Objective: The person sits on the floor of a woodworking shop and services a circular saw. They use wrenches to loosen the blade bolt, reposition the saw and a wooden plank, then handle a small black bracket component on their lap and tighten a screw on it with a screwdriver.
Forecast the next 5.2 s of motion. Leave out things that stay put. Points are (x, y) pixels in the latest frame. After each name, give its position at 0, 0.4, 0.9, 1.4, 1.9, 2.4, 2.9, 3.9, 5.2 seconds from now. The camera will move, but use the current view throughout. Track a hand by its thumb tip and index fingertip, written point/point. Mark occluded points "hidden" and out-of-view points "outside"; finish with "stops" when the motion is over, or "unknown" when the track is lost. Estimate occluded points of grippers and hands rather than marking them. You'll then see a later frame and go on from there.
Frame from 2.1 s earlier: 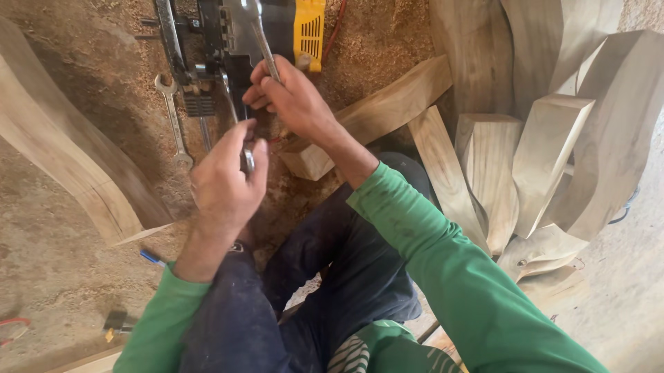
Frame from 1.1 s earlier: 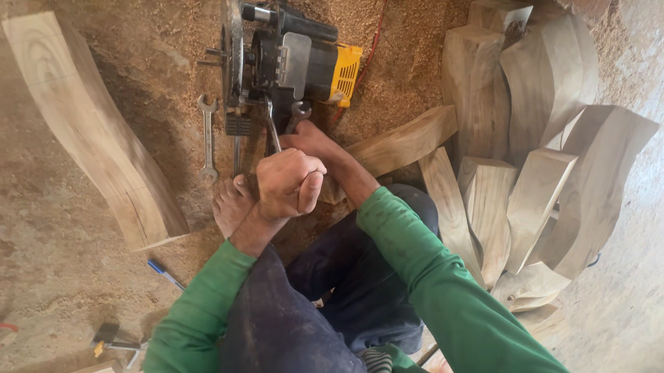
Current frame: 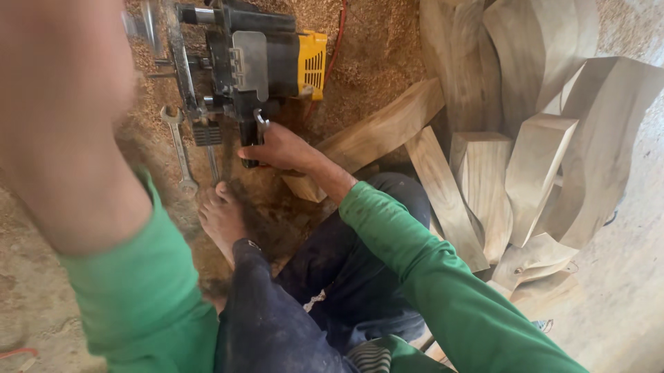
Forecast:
black and yellow power tool (saw/router): (249, 64) (218, 52) (217, 51) (215, 52) (215, 50) (215, 50) (215, 50) (213, 32) (133, 32)
large steel wrench: (159, 201) (148, 237) (181, 191) (115, 208) (129, 228) (138, 241) (144, 251) (133, 253) hidden
open-ended steel wrench: (260, 131) (227, 120) (229, 118) (227, 120) (232, 121) (312, 55) (329, 58) (323, 81) (323, 81)
black bracket with bent metal arm: (206, 133) (206, 133) (206, 133) (206, 133) (206, 133) (206, 133) (206, 133) (184, 103) (198, 128)
right hand: (239, 153)/(250, 147) (208, 141)/(213, 132) (213, 142)/(219, 128) (209, 142)/(221, 137) (227, 126)/(245, 137) (318, 75)/(326, 31) (300, 76)/(315, 72) (214, 107)/(224, 106) (219, 131)/(215, 114)

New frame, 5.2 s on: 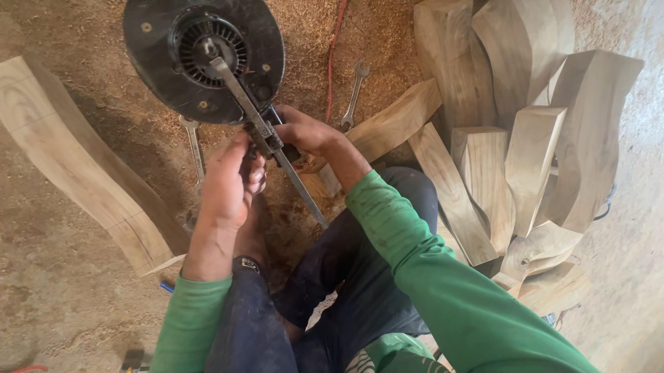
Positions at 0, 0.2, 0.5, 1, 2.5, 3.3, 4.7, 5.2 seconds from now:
black and yellow power tool (saw/router): (207, 54) (205, 56) (201, 56) (201, 58) (214, 58) (244, 37) (211, 52) (213, 42)
black bracket with bent metal arm: (260, 133) (262, 132) (263, 133) (263, 132) (266, 130) (265, 113) (264, 130) (265, 165)
left hand: (239, 137)/(258, 152) (238, 139)/(257, 157) (233, 137)/(249, 161) (254, 160)/(244, 150) (238, 137)/(255, 150) (246, 125)/(255, 121) (238, 129)/(257, 145) (292, 180)/(282, 183)
right hand: (268, 137)/(259, 124) (265, 139)/(253, 128) (264, 139)/(254, 130) (264, 140)/(252, 128) (268, 133)/(256, 126) (276, 117)/(263, 109) (267, 134)/(254, 124) (252, 126)/(248, 121)

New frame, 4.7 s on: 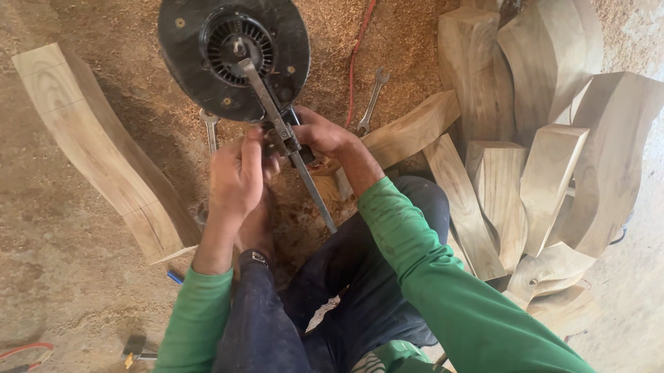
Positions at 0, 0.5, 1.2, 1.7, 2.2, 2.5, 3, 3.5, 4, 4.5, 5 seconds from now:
black and yellow power tool (saw/router): (236, 54) (238, 44) (243, 38) (265, 6) outside outside (248, 35) (218, 45) (208, 45) (215, 51) (210, 56)
black bracket with bent metal arm: (283, 135) (282, 171) (279, 195) (288, 179) stops
long straight wooden plank: outside outside outside outside outside outside outside outside outside (125, 42) (119, 49)
left hand: (257, 132)/(274, 149) (307, 186)/(296, 188) (283, 205)/(258, 182) (291, 197)/(282, 191) (266, 185)/(268, 179) (264, 176)/(262, 156) (262, 192)/(257, 177) (253, 199)/(247, 182) (129, 260)/(70, 258) (251, 197)/(177, 150) (218, 165)/(148, 103)
right hand: (283, 137)/(271, 126) (270, 129)/(265, 123) (264, 123)/(258, 122) (279, 101)/(275, 96) (273, 87)/(271, 86) (277, 88)/(279, 94) (269, 121)/(268, 117) (255, 132)/(256, 123) (246, 134)/(246, 129) (246, 138)/(246, 131) (257, 142)/(246, 127)

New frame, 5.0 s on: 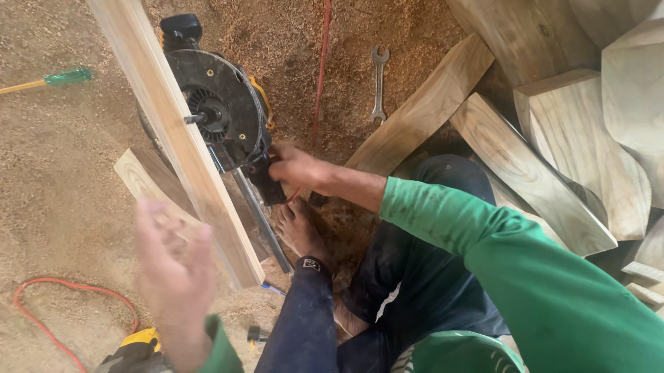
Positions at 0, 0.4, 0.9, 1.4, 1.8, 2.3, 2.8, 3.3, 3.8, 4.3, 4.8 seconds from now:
black and yellow power tool (saw/router): (213, 112) (212, 115) (215, 112) (217, 107) (229, 92) (228, 75) (227, 71) (231, 73) (222, 104) (208, 113) (212, 113)
long straight wooden plank: (169, 124) (165, 123) (169, 117) (180, 122) (198, 116) (192, 98) (189, 100) (191, 99) (188, 110) (184, 117) (178, 121)
left hand: (208, 223)/(147, 193) (134, 81)/(125, 54) (145, 81)/(160, 82) (146, 75)/(162, 80) (148, 71)/(154, 74) (147, 54)/(149, 51) (144, 50)/(145, 48) (148, 53)/(150, 53) (145, 73)/(121, 59) (139, 74)/(122, 60) (138, 83)/(124, 58)
right hand: (269, 172)/(262, 158) (273, 130)/(257, 140) (257, 119)/(241, 141) (262, 166)/(265, 122) (259, 143)/(258, 96) (258, 133)/(258, 89) (262, 129)/(266, 95) (266, 123)/(270, 98) (267, 64)/(252, 55) (163, 35)/(169, 25) (161, 31)/(198, 35)

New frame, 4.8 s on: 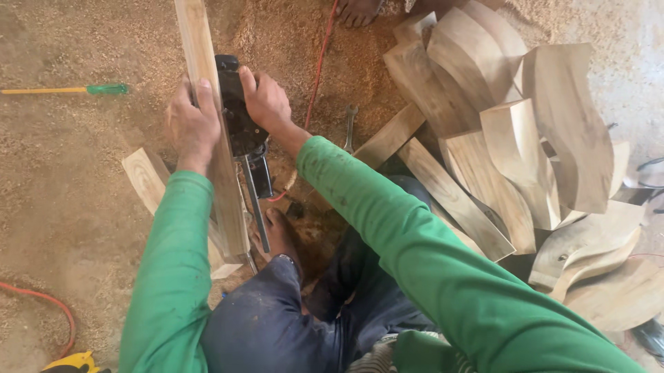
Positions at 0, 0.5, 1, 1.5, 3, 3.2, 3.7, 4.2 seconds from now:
long straight wooden plank: (212, 116) (212, 118) (212, 122) (212, 125) (211, 126) (211, 125) (213, 133) (214, 133)
left hand: (204, 79)/(193, 68) (201, 72)/(198, 65) (203, 79)/(198, 79) (200, 80)/(204, 87) (197, 81)/(200, 87) (197, 82)/(201, 89) (198, 82)/(195, 83) (199, 83)/(195, 84)
right hand: (232, 52)/(244, 64) (231, 51)/(254, 76) (278, 76)/(258, 83) (256, 123)/(240, 137) (271, 140)/(270, 128) (287, 123)/(280, 117) (239, 69)/(244, 59) (242, 66)/(242, 66)

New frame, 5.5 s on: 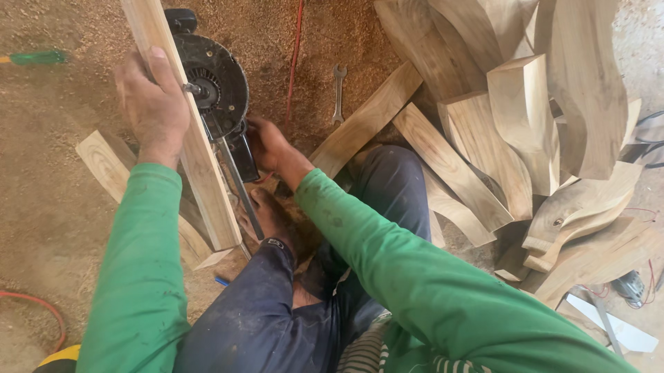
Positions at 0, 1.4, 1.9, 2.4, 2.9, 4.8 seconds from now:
black and yellow power tool (saw/router): (211, 89) (210, 92) (209, 92) (204, 94) (203, 99) (191, 110)
long straight wooden plank: (184, 104) (185, 107) (183, 108) (179, 112) (180, 122) (157, 140)
left hand: (154, 50)/(151, 50) (153, 50)/(153, 50) (153, 52)/(155, 53) (150, 55)/(152, 53) (147, 63)/(154, 53) (151, 86)/(153, 76)
right hand: (234, 102)/(214, 112) (248, 101)/(229, 122) (239, 97)/(217, 117) (241, 100)/(218, 118) (241, 107)/(229, 124) (236, 137)/(234, 114)

